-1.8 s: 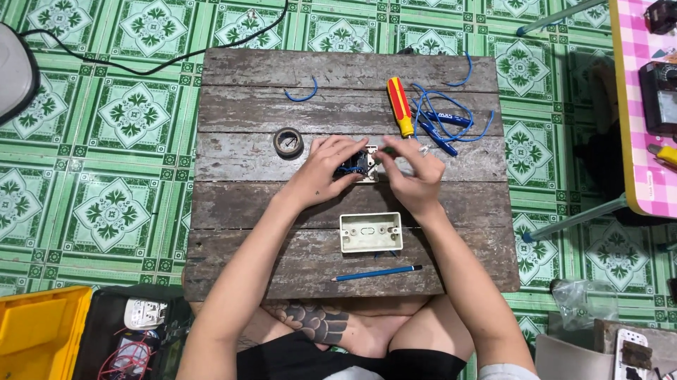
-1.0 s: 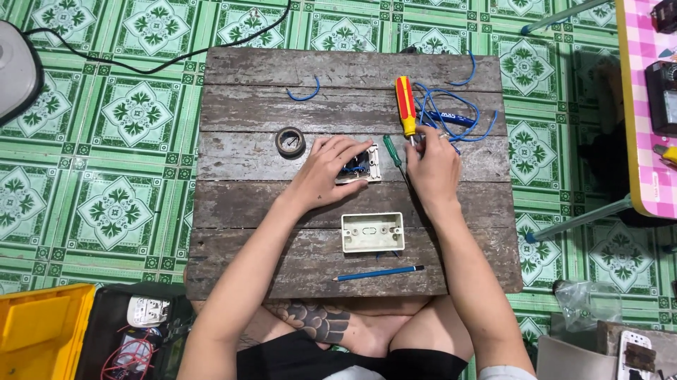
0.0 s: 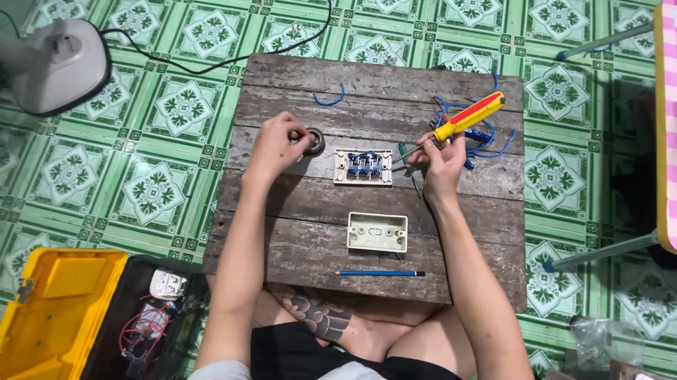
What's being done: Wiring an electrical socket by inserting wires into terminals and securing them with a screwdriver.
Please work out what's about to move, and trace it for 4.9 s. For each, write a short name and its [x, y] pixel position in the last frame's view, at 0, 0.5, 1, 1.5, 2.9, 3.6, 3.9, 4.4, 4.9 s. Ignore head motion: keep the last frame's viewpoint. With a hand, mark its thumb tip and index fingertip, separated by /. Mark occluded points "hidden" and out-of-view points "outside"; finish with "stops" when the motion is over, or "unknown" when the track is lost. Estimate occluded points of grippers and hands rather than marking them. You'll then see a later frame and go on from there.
yellow and red screwdriver: [460, 121] [456, 124] [458, 122] [461, 122] [457, 121] [458, 119] [444, 116] [422, 135] [419, 126]
roll of black tape: [312, 141] [323, 143] [363, 137] [381, 125] stops
white and beige socket plate: [363, 167] [363, 167] [363, 167] [363, 167] [363, 167] [363, 167] [363, 167] [363, 167] [380, 173]
white plastic back box: [378, 232] [378, 232] [378, 232] [378, 232] [378, 232] [380, 212] [345, 125] [328, 114] [365, 158]
left hand: [305, 139]/[305, 139] [320, 141]/[322, 138] [358, 134]/[359, 135] [375, 122]/[374, 123] [304, 146]/[344, 160] [382, 241]/[380, 191] [327, 123]/[335, 115] [323, 121]/[313, 95] [360, 181]/[367, 142]
right hand: [428, 139]/[447, 118] [425, 141]/[443, 117] [426, 140]/[444, 118] [429, 138]/[446, 119] [431, 135]/[445, 120] [433, 135]/[445, 121] [430, 142]/[444, 119] [418, 150]/[430, 134] [377, 178]/[389, 130]

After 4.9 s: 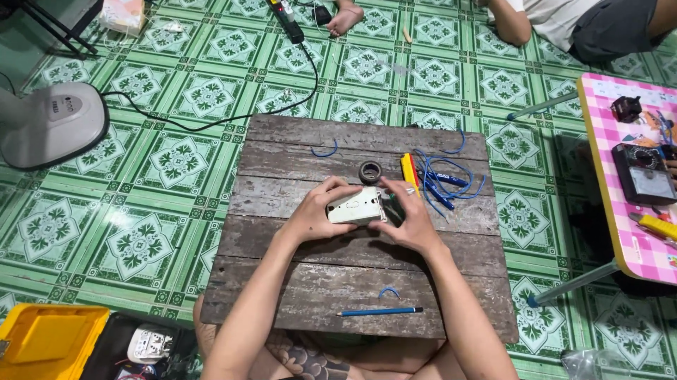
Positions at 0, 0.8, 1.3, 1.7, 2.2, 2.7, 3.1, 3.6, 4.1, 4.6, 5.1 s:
white and beige socket plate: [372, 218] [363, 220] [363, 219] [362, 217] [362, 210] [365, 203] [365, 206] [367, 207] [365, 206] stops
white plastic back box: [355, 206] [355, 205] [356, 205] [356, 202] [363, 189] [367, 186] [368, 188] [371, 188] [370, 188] [361, 186] [363, 188]
left hand: [355, 227]/[360, 190] [353, 224]/[356, 190] [354, 226]/[360, 194] [348, 224]/[350, 189] [350, 221]/[347, 173] [348, 222]/[348, 179] stops
right hand: [371, 223]/[379, 179] [379, 223]/[373, 182] [376, 225]/[372, 184] [377, 225]/[370, 191] [373, 212]/[378, 186] [379, 203]/[381, 184] [380, 205]/[383, 179] [381, 207]/[385, 178] [381, 207]/[385, 178] [371, 227]/[379, 179] [378, 222]/[381, 180]

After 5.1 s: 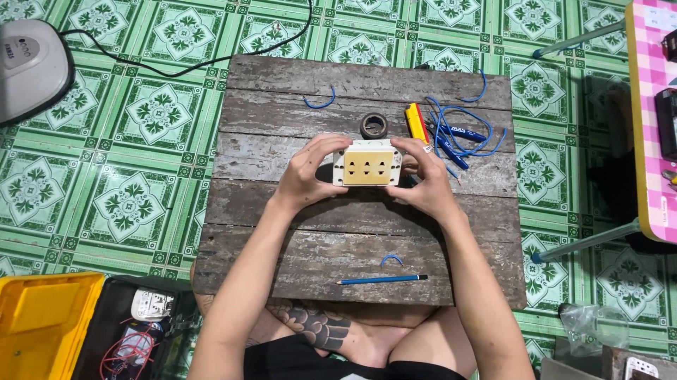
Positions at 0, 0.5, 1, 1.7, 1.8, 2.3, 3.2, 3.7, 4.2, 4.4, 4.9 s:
white plastic back box: [370, 147] [369, 146] [369, 147] [369, 147] [370, 147] [369, 146] [365, 145] [365, 187] stops
left hand: [357, 182]/[351, 142] [358, 182]/[351, 140] [359, 184]/[352, 144] [360, 184]/[352, 143] [360, 184]/[352, 142] [358, 185]/[352, 143] [348, 185]/[347, 144] stops

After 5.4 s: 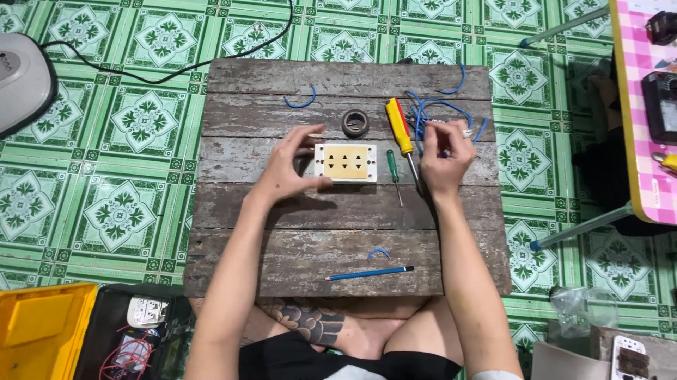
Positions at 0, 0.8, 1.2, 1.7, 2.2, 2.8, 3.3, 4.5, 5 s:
yellow and red screwdriver: [401, 133] [401, 133] [400, 136] [449, 133] [433, 140] [439, 138] [445, 139] [415, 124] [397, 111]
left hand: [336, 178]/[325, 127] [350, 117]/[347, 114] [319, 127]/[319, 118] [339, 154]/[329, 150] [348, 157]/[348, 155] [347, 156]/[348, 155] [352, 157]/[359, 156] [378, 161]/[380, 145] [375, 165]/[379, 140]
right hand: [426, 126]/[424, 125] [426, 134]/[428, 137] [398, 151]/[412, 142] [440, 129]/[436, 122] [425, 141]/[423, 131] [425, 143]/[424, 131] [419, 149]/[426, 119] [382, 142]/[399, 108] [379, 143]/[388, 116]

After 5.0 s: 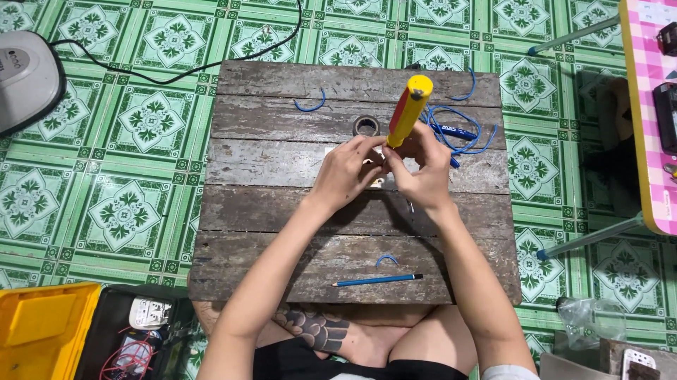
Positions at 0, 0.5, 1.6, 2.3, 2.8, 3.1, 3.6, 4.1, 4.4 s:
yellow and red screwdriver: [406, 115] [413, 120] [400, 122] [404, 125] [409, 134] [406, 129] [409, 124] [398, 124] [401, 126]
left hand: [380, 169]/[386, 144] [375, 193]/[374, 156] [377, 190]/[379, 161] [378, 189]/[377, 166] [376, 187]/[376, 164] stops
right hand: [386, 147]/[397, 119] [388, 151]/[387, 126] [376, 154]/[379, 155] [380, 158]/[380, 147] stops

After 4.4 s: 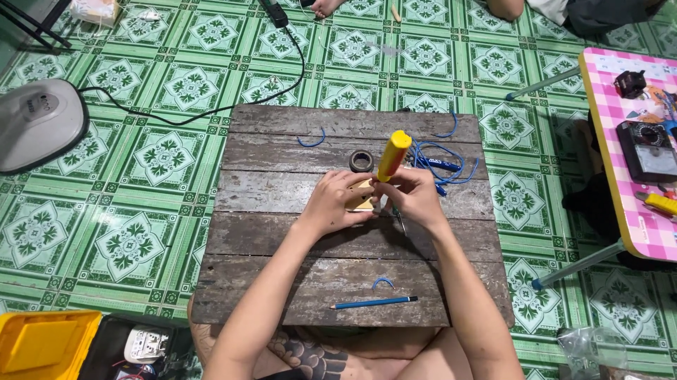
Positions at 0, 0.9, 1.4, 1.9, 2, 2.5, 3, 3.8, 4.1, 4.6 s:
yellow and red screwdriver: [392, 159] [394, 156] [395, 162] [395, 156] [398, 160] [383, 160] [390, 154] [406, 144] [389, 159] [399, 160]

